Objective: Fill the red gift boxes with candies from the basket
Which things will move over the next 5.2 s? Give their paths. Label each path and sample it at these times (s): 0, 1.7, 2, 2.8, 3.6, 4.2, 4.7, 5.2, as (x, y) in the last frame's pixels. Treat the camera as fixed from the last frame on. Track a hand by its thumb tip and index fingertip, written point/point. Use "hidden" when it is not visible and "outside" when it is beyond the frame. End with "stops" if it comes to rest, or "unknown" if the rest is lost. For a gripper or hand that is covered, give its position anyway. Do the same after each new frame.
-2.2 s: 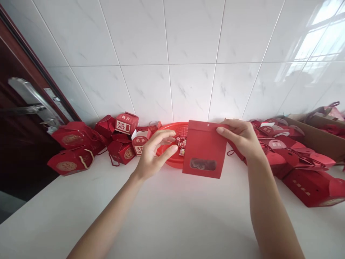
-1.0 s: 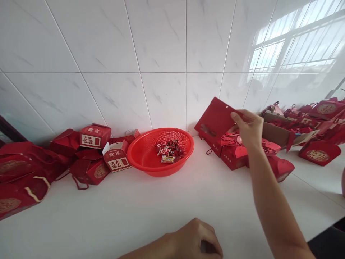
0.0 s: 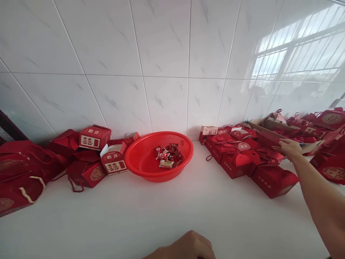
open red gift box with white interior: (114, 159) (114, 159) (114, 159) (99, 221) (166, 209) (159, 208) stops

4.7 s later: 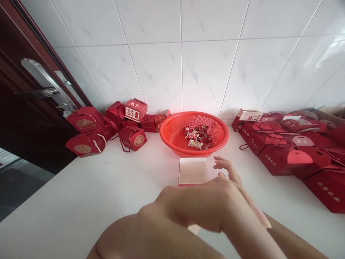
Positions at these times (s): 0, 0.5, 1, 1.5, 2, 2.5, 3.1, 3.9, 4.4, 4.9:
right hand: (219, 172)/(214, 163) (216, 173)/(211, 167) (212, 172)/(206, 166) (211, 173)/(204, 169) stops

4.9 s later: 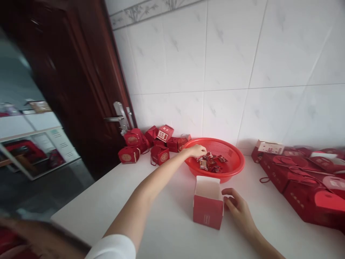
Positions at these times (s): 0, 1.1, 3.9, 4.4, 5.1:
right hand: (225, 197)/(222, 195) (227, 198)/(224, 194) (234, 146)/(235, 149) stops

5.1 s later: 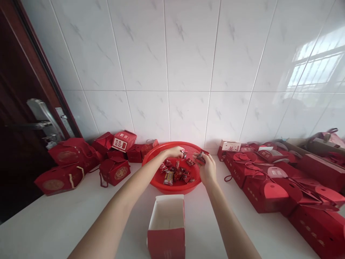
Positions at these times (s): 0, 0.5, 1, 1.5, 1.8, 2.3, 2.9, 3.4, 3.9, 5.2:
left hand: (188, 154)/(187, 154) (185, 157)/(184, 160) (183, 158)/(182, 160) (175, 173)/(176, 170) (172, 168)/(177, 166) (171, 182)/(170, 175) (174, 158)/(177, 159) (172, 160)/(171, 157) unknown
right hand: (201, 151)/(201, 155) (193, 153)/(194, 156) (195, 152)/(196, 156) (196, 152)/(196, 156) (195, 152)/(196, 156) (196, 153)/(195, 155) (196, 152)/(195, 156) (195, 153)/(195, 156) (195, 152)/(194, 156) (195, 152)/(193, 153)

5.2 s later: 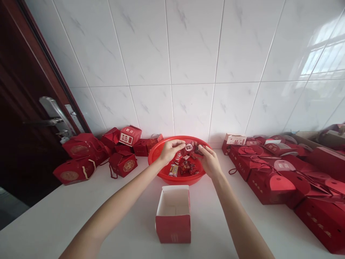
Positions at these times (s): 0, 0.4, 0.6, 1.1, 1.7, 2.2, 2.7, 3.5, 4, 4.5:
left hand: (187, 145)/(186, 144) (187, 144)/(187, 143) (191, 147)/(190, 145) (177, 177)/(174, 170) (178, 181)/(181, 183) (192, 162)/(192, 159) unknown
right hand: (198, 145)/(196, 146) (199, 145)/(196, 141) (198, 145)/(196, 140) (203, 143)/(201, 143) (204, 143)/(203, 143) (205, 142)/(206, 145) (205, 142)/(205, 144) (206, 142)/(206, 145) (207, 142)/(206, 144) (207, 142)/(206, 142)

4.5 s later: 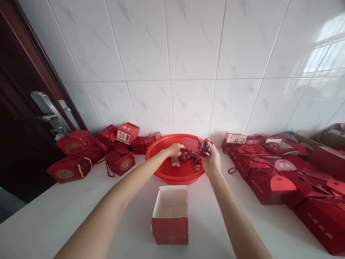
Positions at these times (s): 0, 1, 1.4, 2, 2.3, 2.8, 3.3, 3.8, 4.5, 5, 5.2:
handful of red wrapped candies: (204, 147) (203, 148) (203, 148) (204, 148) (204, 148) (206, 148) (206, 148) (205, 147) (204, 146) (194, 147) (191, 151)
left hand: (182, 154)/(185, 152) (184, 155)/(183, 154) (180, 159)/(179, 157) (181, 161)/(186, 156) (182, 159)/(182, 155) (182, 165)/(185, 162) (197, 173)/(198, 168) (195, 169)/(193, 165) (192, 149)/(190, 149) (180, 152)/(180, 143) (175, 154)/(173, 147)
right hand: (207, 141)/(206, 140) (205, 141)/(204, 143) (205, 141)/(204, 143) (207, 141)/(206, 144) (207, 141)/(206, 144) (209, 146)/(209, 147) (208, 144)/(209, 146) (207, 144)/(207, 145) (203, 145)/(205, 145) (195, 144)/(196, 144) (190, 146)/(191, 147)

